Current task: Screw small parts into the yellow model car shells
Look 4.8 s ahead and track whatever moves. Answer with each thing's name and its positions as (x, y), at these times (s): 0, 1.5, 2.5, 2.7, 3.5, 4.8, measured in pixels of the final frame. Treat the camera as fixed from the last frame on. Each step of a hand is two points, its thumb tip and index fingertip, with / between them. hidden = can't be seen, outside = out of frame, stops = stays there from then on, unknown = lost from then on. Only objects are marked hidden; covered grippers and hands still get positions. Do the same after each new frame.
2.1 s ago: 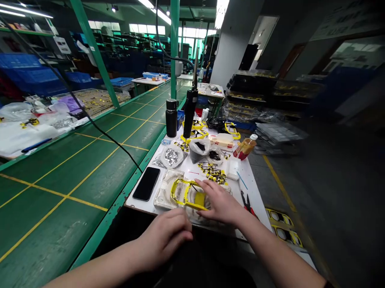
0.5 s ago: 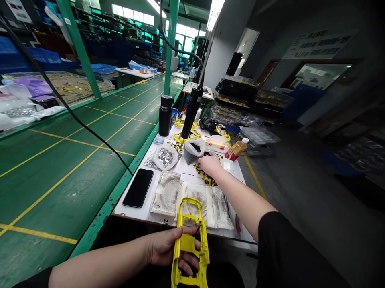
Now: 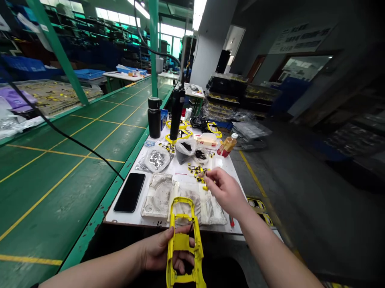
yellow model car shell: (183, 242) (228, 277) (226, 281) (224, 281) (220, 286) outside
small yellow and black part: (202, 174) (253, 252) (265, 279) (263, 277) (243, 251) (244, 236)
left hand: (173, 228)/(194, 231) (222, 258)/(227, 241) (219, 252)/(223, 238) (218, 251)/(221, 236) (210, 235)/(225, 244) (241, 239)/(253, 239)
right hand: (203, 177)/(202, 177) (254, 267)/(267, 268) outside (268, 287)/outside (251, 248)/(244, 243) (253, 248)/(249, 234)

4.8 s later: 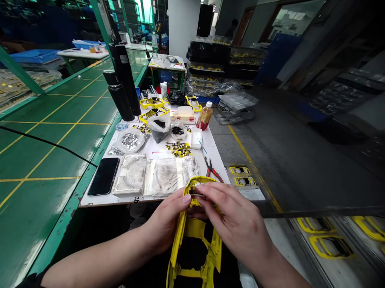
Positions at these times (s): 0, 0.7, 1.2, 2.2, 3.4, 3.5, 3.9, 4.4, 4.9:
yellow model car shell: (195, 236) (194, 235) (196, 238) (200, 241) (176, 224) (176, 225) (176, 225) (177, 228) (182, 233)
small yellow and black part: (196, 192) (198, 195) (201, 196) (206, 196) (182, 184) (181, 184) (181, 184) (182, 184) (187, 188)
left hand: (192, 195)/(207, 194) (197, 194)/(201, 192) (202, 199)/(203, 196) (201, 198)/(195, 189) (176, 183)/(177, 180) (176, 183)/(177, 180) (175, 184)/(175, 179) (177, 185)/(177, 181) (181, 189)/(180, 183)
right hand: (205, 200)/(197, 189) (206, 202)/(207, 186) (211, 201)/(207, 195) (220, 203)/(219, 191) (191, 187)/(194, 181) (191, 187)/(193, 181) (191, 187)/(194, 181) (192, 187)/(195, 181) (199, 192)/(198, 184)

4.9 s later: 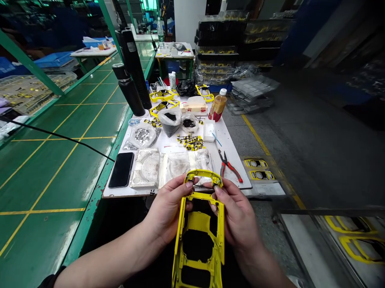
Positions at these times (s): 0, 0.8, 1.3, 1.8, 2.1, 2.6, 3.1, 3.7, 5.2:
yellow model car shell: (200, 229) (196, 227) (182, 212) (186, 203) (187, 199) (186, 201) (185, 201) (186, 198) (188, 209)
small yellow and black part: (203, 183) (197, 185) (183, 178) (185, 180) (185, 179) (185, 180) stops
black electric screwdriver: (135, 70) (135, 70) (135, 70) (135, 70) (135, 70) (135, 70) (135, 70) (135, 70) (146, 98)
left hand: (197, 184)/(195, 178) (189, 188)/(190, 182) (177, 179)/(179, 176) (179, 178)/(181, 177) (178, 177)/(182, 178) (178, 178)/(182, 178) (178, 178)/(182, 178) stops
right hand: (216, 187)/(214, 179) (213, 190)/(211, 178) (191, 145)/(192, 144) (170, 120)/(174, 120) (167, 119)/(170, 119) (168, 117)/(173, 117) (157, 116)/(161, 117) unknown

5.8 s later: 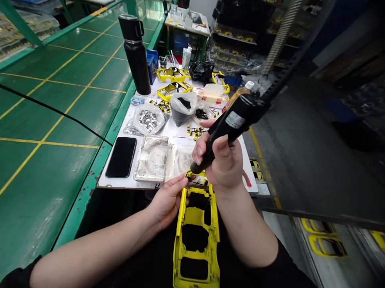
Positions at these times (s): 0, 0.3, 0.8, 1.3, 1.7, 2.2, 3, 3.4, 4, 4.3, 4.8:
black electric screwdriver: (226, 132) (220, 132) (215, 132) (213, 136) (213, 137) (211, 136) (211, 136) (210, 135) (210, 135) (211, 136) (204, 134)
right hand: (218, 135)/(204, 126) (208, 138)/(199, 128) (202, 139)/(195, 130) (190, 146)/(193, 140) (190, 143)/(195, 141) (189, 140)/(193, 144) (190, 138)/(193, 142) (190, 138)/(193, 141) (189, 138)/(193, 145) (190, 138)/(194, 145) (193, 132)/(193, 132)

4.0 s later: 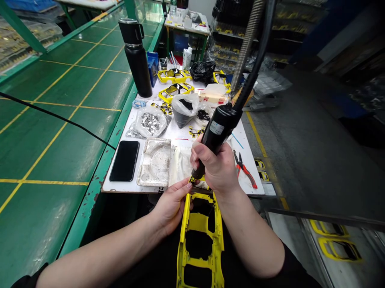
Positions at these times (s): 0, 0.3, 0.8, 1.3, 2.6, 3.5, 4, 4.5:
yellow model car shell: (200, 234) (200, 234) (201, 238) (207, 234) (201, 238) (202, 238) (202, 239) (202, 241)
small yellow and black part: hidden hidden hidden (204, 183) (196, 187) (196, 186) (196, 186) (198, 189)
black electric screwdriver: (214, 138) (215, 139) (204, 136) (192, 67) stops
left hand: (196, 184)/(199, 179) (196, 183)/(198, 179) (198, 185)/(198, 179) (197, 186)/(192, 175) (195, 203)/(200, 177) (195, 202)/(200, 179) (194, 203)/(201, 180) (194, 211)/(207, 185)
right hand: (192, 143)/(196, 149) (193, 143)/(197, 150) (196, 138)/(196, 136) (235, 208)/(227, 195) (218, 246)/(204, 211) (219, 250)/(203, 212) (220, 252)/(203, 213) (219, 254)/(202, 212)

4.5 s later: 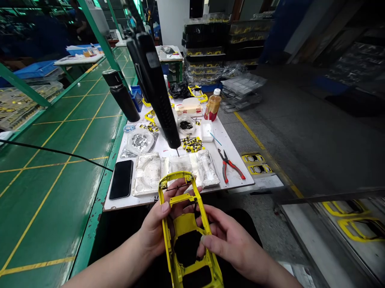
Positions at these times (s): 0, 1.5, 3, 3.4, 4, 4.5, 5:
yellow model car shell: (186, 230) (184, 228) (179, 212) stops
left hand: (170, 202)/(186, 182) (164, 209)/(186, 182) (168, 193)/(183, 182) stops
right hand: (202, 238)/(192, 209) (201, 231)/(190, 214) (166, 124)/(170, 122) unknown

